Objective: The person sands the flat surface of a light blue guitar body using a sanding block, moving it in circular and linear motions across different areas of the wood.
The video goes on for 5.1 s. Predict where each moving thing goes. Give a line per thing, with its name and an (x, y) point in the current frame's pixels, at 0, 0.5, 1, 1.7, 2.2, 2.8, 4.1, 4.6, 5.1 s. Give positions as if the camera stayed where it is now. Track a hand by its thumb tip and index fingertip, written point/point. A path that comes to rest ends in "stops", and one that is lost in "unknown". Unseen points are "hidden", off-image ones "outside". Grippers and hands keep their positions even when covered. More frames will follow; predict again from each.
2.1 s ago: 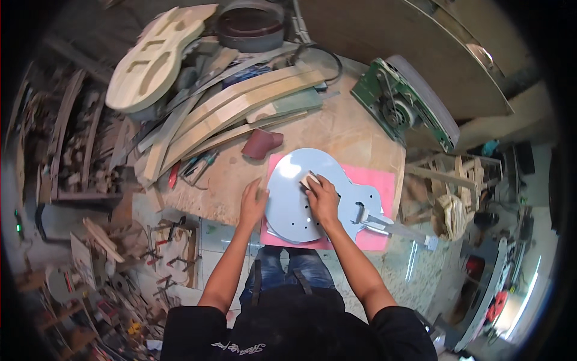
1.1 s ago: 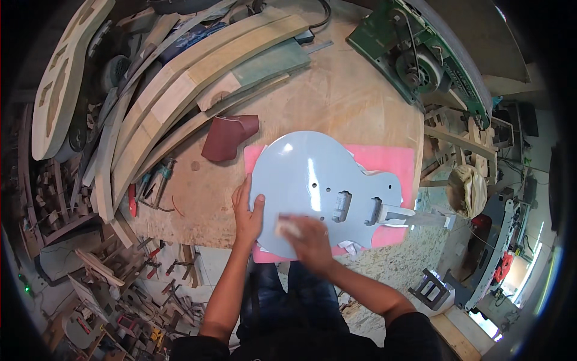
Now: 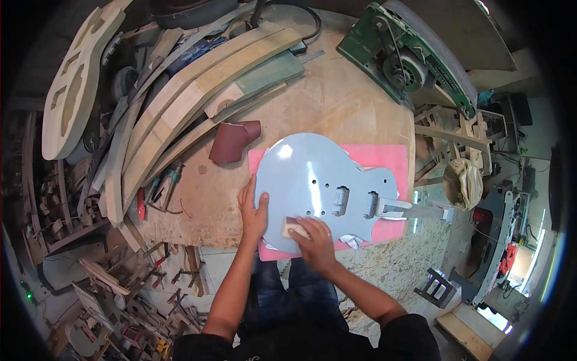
small sanding block with sandpaper: (293, 227) (292, 233) (294, 222) (337, 157) (329, 158) (325, 166) (291, 160) (283, 156) (288, 143)
left hand: (268, 193)/(255, 176) (264, 191)/(251, 173) (264, 195)/(253, 172) (270, 200)/(259, 173) (270, 197)/(259, 171) (268, 196)/(262, 169) (259, 196)/(263, 173) (257, 195)/(261, 174) (257, 183)/(264, 182)
right hand: (299, 241)/(291, 230) (297, 243)/(292, 232) (300, 231)/(294, 221) (335, 166)/(341, 155) (325, 175)/(324, 164) (326, 178)/(328, 166) (298, 173)/(292, 159) (289, 170)/(283, 158) (290, 161)/(284, 147)

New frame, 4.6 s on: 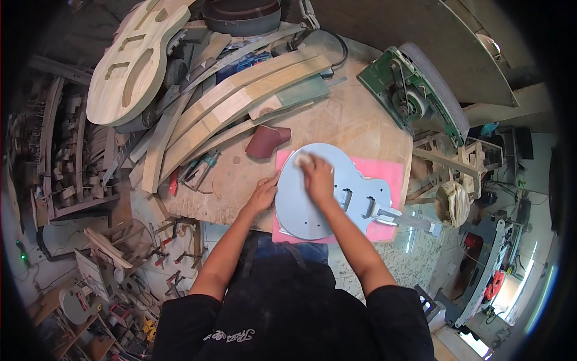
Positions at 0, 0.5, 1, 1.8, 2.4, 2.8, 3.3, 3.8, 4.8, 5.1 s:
small sanding block with sandpaper: (303, 160) (308, 150) (298, 151) (289, 193) (326, 190) (312, 202) (338, 167) (335, 176) (331, 182) (332, 188)
left hand: (275, 189)/(280, 173) (279, 178)/(282, 179) (274, 178)/(277, 180) (277, 201)/(278, 173) (315, 190)/(310, 162) (303, 181)/(304, 171) (289, 192)/(285, 172) (295, 214)/(285, 170) (289, 223)/(281, 171) unknown
right hand: (306, 171)/(302, 162) (307, 164)/(304, 153) (299, 162)/(298, 150) (292, 204)/(288, 196) (343, 184)/(323, 170) (312, 203)/(312, 190) (334, 179)/(337, 169) (333, 187)/(333, 178) (329, 194)/(330, 184) (330, 198)/(330, 189)

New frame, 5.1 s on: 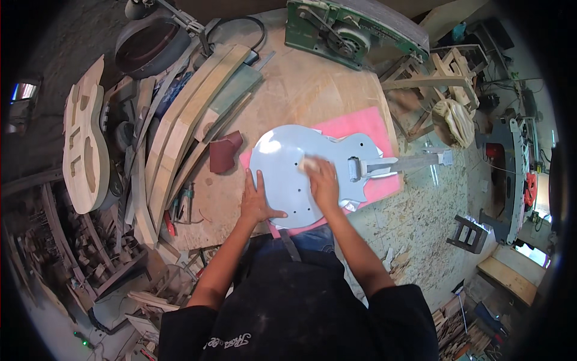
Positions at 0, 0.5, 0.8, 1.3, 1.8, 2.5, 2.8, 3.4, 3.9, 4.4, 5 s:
small sanding block with sandpaper: (308, 165) (308, 168) (306, 197) (306, 196) (292, 201) (284, 134) (278, 185) (270, 143) (266, 139) (283, 132) (259, 158)
right hand: (311, 175)/(307, 167) (311, 178)/(307, 170) (309, 203)/(305, 196) (310, 201)/(305, 193) (296, 209)/(289, 200) (289, 142)/(282, 134) (286, 194)/(277, 185) (278, 161)/(270, 152) (272, 155)/(266, 146) (278, 149)/(278, 136) (264, 167)/(262, 155)

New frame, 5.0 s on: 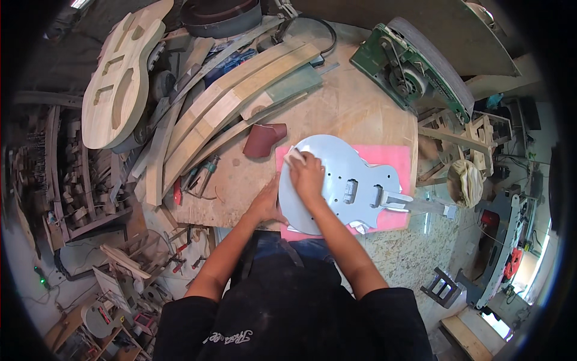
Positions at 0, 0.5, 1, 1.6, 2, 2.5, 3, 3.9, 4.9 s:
small sanding block with sandpaper: (294, 157) (330, 140) (311, 149) (316, 144) (323, 142) (298, 168) (290, 186) (296, 206) (312, 205)
right hand: (296, 167)/(297, 155) (319, 149)/(323, 141) (306, 159)/(309, 147) (309, 159)/(312, 147) (316, 154)/(319, 143) (297, 179)/(295, 167) (293, 195)/(290, 182) (298, 210)/(296, 200) (313, 213)/(312, 204)

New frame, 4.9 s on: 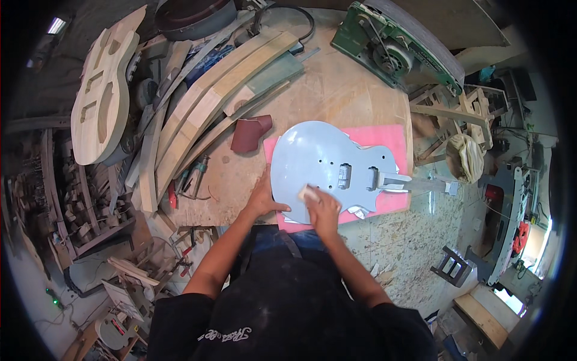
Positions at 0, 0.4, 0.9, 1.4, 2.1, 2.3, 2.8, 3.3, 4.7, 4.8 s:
small sanding block with sandpaper: (307, 194) (316, 197) (322, 191) (322, 183) (335, 155) (328, 183) (334, 169) (332, 162) (306, 149) (308, 133)
right hand: (310, 202)/(308, 193) (318, 202)/(317, 192) (322, 197)/(323, 187) (322, 194)/(323, 183) (331, 173)/(333, 162) (328, 189)/(330, 179) (334, 180)/(335, 171) (331, 177)/(332, 167) (307, 167)/(306, 156) (308, 154)/(307, 142)

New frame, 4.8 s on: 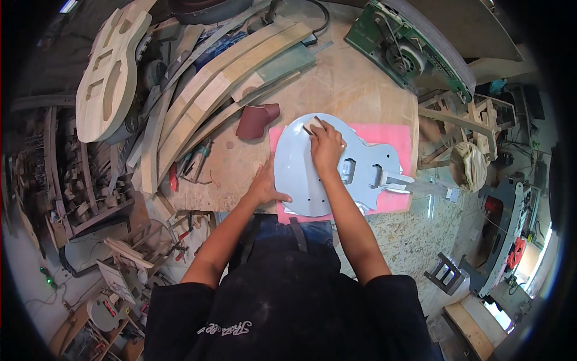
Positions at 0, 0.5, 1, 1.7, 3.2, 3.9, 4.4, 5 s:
small sanding block with sandpaper: (312, 125) (310, 130) (300, 146) (313, 126) (288, 150) (318, 127) (283, 140) (314, 116)
right hand: (311, 147)/(311, 135) (309, 143)/(309, 134) (300, 157)/(298, 146) (311, 140)/(312, 129) (290, 161)/(290, 149) (308, 141)/(316, 127) (287, 150)/(287, 137) (304, 132)/(306, 120)

